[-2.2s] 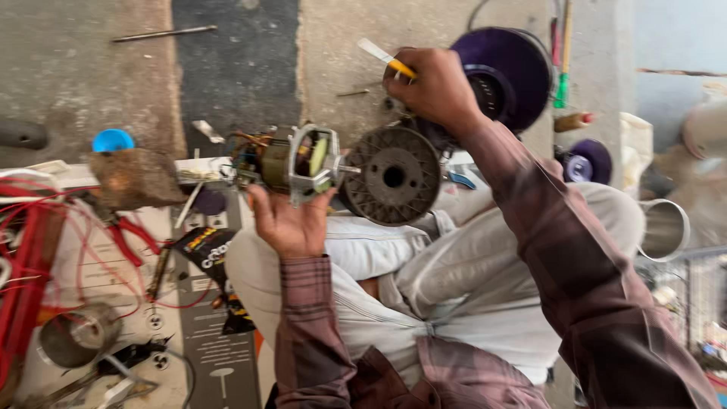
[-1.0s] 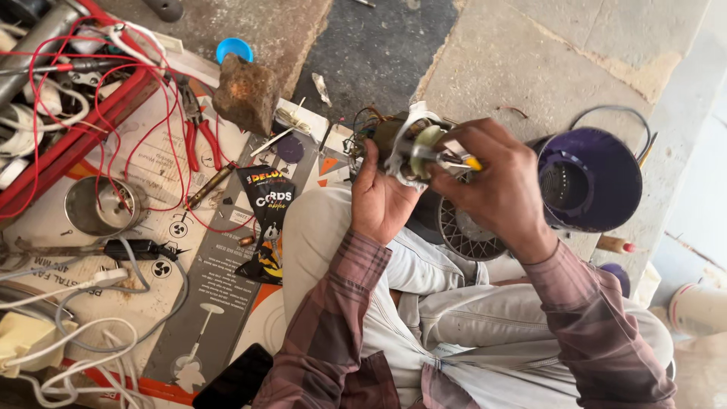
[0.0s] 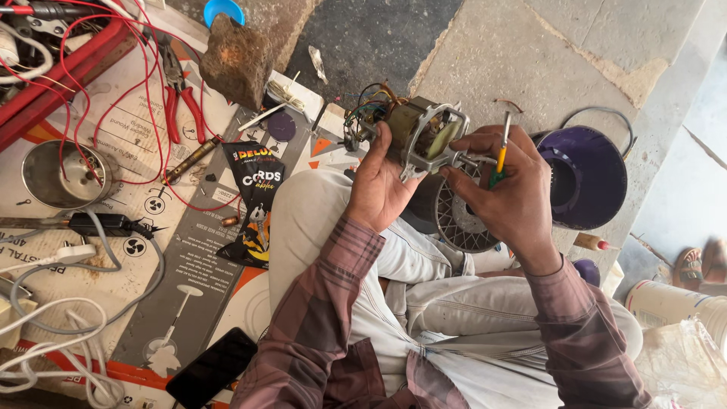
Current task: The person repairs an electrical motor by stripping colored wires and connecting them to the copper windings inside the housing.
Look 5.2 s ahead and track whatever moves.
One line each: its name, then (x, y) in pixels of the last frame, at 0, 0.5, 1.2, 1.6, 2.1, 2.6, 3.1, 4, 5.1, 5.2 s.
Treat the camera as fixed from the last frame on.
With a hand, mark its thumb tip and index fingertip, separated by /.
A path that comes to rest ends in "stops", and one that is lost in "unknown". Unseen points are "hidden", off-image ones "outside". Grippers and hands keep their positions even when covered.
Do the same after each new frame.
motor stator with copper windings and colored wires: (404, 128) (404, 132) (404, 133) (403, 134) (396, 134) (396, 135) (390, 128) (390, 124) (440, 195) (443, 193)
motor rotor with pale fan: (438, 139) (440, 140) (440, 146) (437, 145) (419, 148) (435, 153) (522, 100) (456, 69) (450, 82) (450, 82)
round metal motor end bracket: (437, 141) (440, 143) (444, 148) (439, 150) (447, 159) (479, 160) (577, 104) (477, 94) (470, 143) (470, 143)
metal brush-holder bracket: (358, 128) (357, 132) (357, 133) (355, 132) (345, 135) (347, 135) hidden hidden (440, 181) (431, 186)
small yellow screwdriver with green cap: (502, 155) (500, 156) (484, 186) (459, 176) (465, 187) (549, 163) (655, 115) (487, 80) hidden hidden
black rotary switch on wires: hidden hidden hidden hidden hidden hidden hidden hidden (304, 133) (516, 314)
left hand: (379, 127)/(414, 112) (379, 122)/(419, 113) (377, 122)/(414, 113) (376, 123)/(406, 114) (367, 123)/(395, 114) (364, 124)/(394, 113) (344, 118)/(401, 103) (345, 109)/(406, 98) (462, 231)/(462, 174) (467, 218)/(448, 140)
right hand: (447, 173)/(460, 146) (453, 175)/(464, 143) (460, 182)/(463, 142) (447, 182)/(447, 151) (444, 179)/(451, 156) (487, 182)/(497, 157) (566, 123)/(593, 109) (470, 116)/(479, 97) (451, 165)/(427, 148) (446, 172)/(422, 150)

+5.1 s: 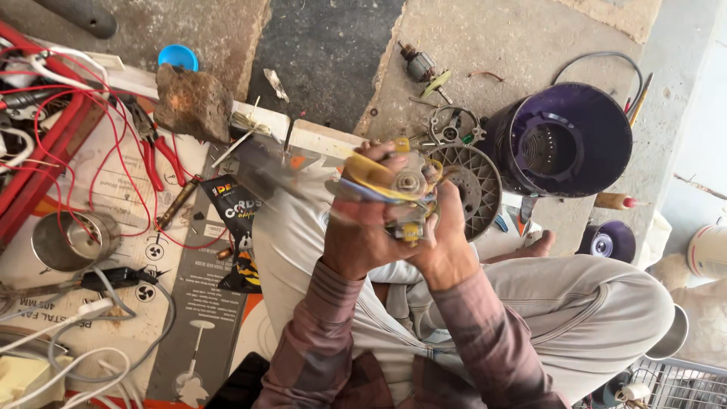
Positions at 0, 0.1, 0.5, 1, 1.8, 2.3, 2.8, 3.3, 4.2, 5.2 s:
motor stator with copper windings and colored wires: (407, 199) (411, 197) (378, 186) (292, 150) (309, 144) (356, 162) (499, 226) (572, 218) (583, 210) (535, 227)
metal brush-holder bracket: (404, 185) (398, 192) (351, 190) (234, 158) (253, 155) (301, 164) (521, 232) (591, 212) (572, 206) (563, 220)
black rotary switch on wires: (259, 168) (500, 309) (302, 149) hidden hidden hidden hidden hidden hidden hidden
left hand: (432, 233)/(411, 181) (433, 220)/(389, 150) (390, 230)/(344, 152) (272, 172)/(266, 155) (295, 162)/(273, 142) (344, 183)/(337, 145) (498, 275)/(458, 178) (527, 234)/(495, 148) (488, 195)/(490, 177) (493, 201)/(471, 158)
right hand: (420, 164)/(390, 152) (419, 170)/(388, 155) (390, 162)/(359, 150) (369, 105)/(370, 107) (368, 82)/(356, 76) (391, 210)/(391, 126) (532, 259)/(476, 178) (622, 247)/(557, 177) (640, 231)/(591, 176) (583, 214)/(524, 191)

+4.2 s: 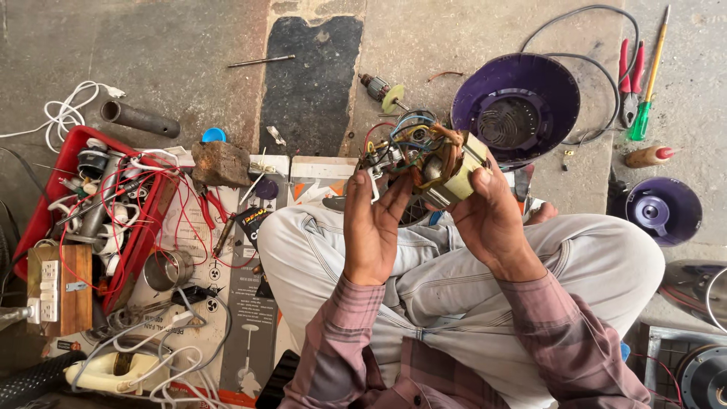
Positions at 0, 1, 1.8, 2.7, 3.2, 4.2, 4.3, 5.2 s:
motor stator with copper windings and colored wires: (454, 167) (426, 194) (474, 152) (419, 172) (408, 165) (394, 178) stops
metal brush-holder bracket: (378, 165) (377, 174) (349, 225) (301, 142) (312, 146) (305, 152) stops
left hand: (360, 175)/(377, 161) (357, 179)/(357, 150) (303, 211)/(329, 209) (278, 115)/(286, 131) (304, 128)/(298, 134) (401, 219)/(361, 170) (400, 217)/(357, 168) (378, 206)/(340, 159)
right hand: (482, 171)/(455, 133) (459, 170)/(411, 164) (515, 138)/(443, 134) (454, 149)/(402, 156) (445, 149)/(397, 154) (417, 179)/(400, 161) (413, 183)/(398, 158) (412, 177)/(411, 154)

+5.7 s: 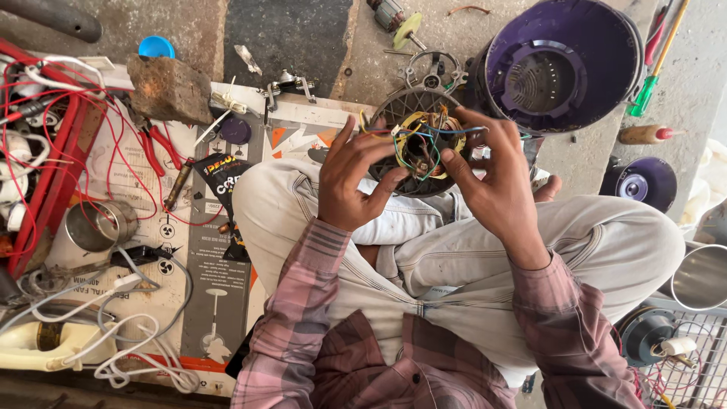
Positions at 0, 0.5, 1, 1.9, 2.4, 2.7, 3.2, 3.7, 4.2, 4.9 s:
motor stator with copper windings and colored wires: (428, 144) (428, 143) (433, 143) (424, 129) (426, 131) (424, 128) (425, 130) (427, 135) (426, 140) (418, 128)
left hand: (404, 172)/(391, 149) (386, 164)/(371, 145) (405, 112)/(405, 107) (389, 105)/(394, 98) (384, 104)/(390, 97) (379, 104)/(384, 97) (376, 113)/(380, 99) (396, 127)/(385, 103) (399, 173)/(391, 155) (437, 173)/(417, 155)
right hand: (443, 152)/(459, 107) (449, 159)/(473, 107) (449, 158)/(481, 105) (456, 160)/(427, 138) (492, 132)/(497, 125) (517, 112)/(512, 98) (590, 98)/(554, 86) (597, 114)/(585, 114) (562, 107)/(577, 96) (435, 163)/(429, 151)

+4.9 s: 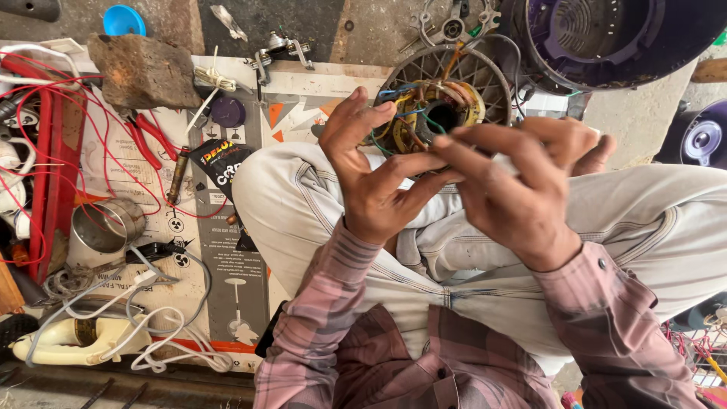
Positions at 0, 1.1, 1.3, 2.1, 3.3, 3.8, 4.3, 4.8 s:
left hand: (463, 172)/(438, 155) (387, 141)/(388, 116) (388, 130)/(391, 117) (382, 109)/(386, 108) (361, 78)/(342, 65) (385, 105)/(362, 100) (380, 142)/(414, 127) (421, 148)/(403, 129)
right hand: (460, 158)/(453, 148) (442, 137)/(464, 142) (442, 138)/(473, 138) (424, 165)/(422, 129) (436, 161)/(444, 142) (482, 141)/(480, 106) (504, 139)/(469, 105) (548, 174)/(505, 119)

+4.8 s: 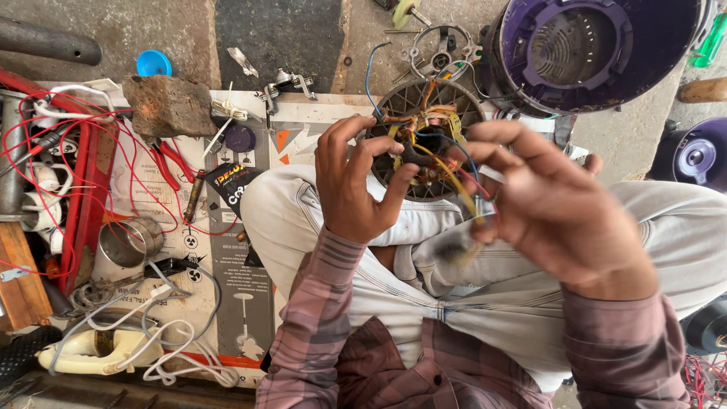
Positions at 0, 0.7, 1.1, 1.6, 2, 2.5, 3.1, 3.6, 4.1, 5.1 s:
motor stator with copper windings and colored wires: (424, 139) (414, 146) (412, 151) (418, 153) (421, 152) (430, 146) (436, 133) (434, 134) (434, 138) (437, 140)
black rotary switch on wires: (454, 248) (549, 281) (643, 211) (638, 213) (696, 213) (672, 154) (685, 129) (670, 121) (640, 106) hidden
left hand: (408, 162)/(392, 145) (396, 162)/(427, 160) (398, 174)/(434, 175) (457, 197)/(436, 186) (436, 170)/(427, 153) (399, 157)/(418, 145) (419, 175)/(425, 152) (425, 172)/(421, 165) (418, 170)/(413, 166) (404, 119)/(382, 108)
right hand: (512, 179)/(476, 133) (552, 253)/(596, 177) (683, 217)/(696, 127) (629, 227)/(689, 181) (664, 200)/(706, 173) (664, 165)/(673, 139) (716, 146)/(689, 121) (701, 131)/(674, 118) (669, 97)/(662, 97) (533, 127)/(542, 134)

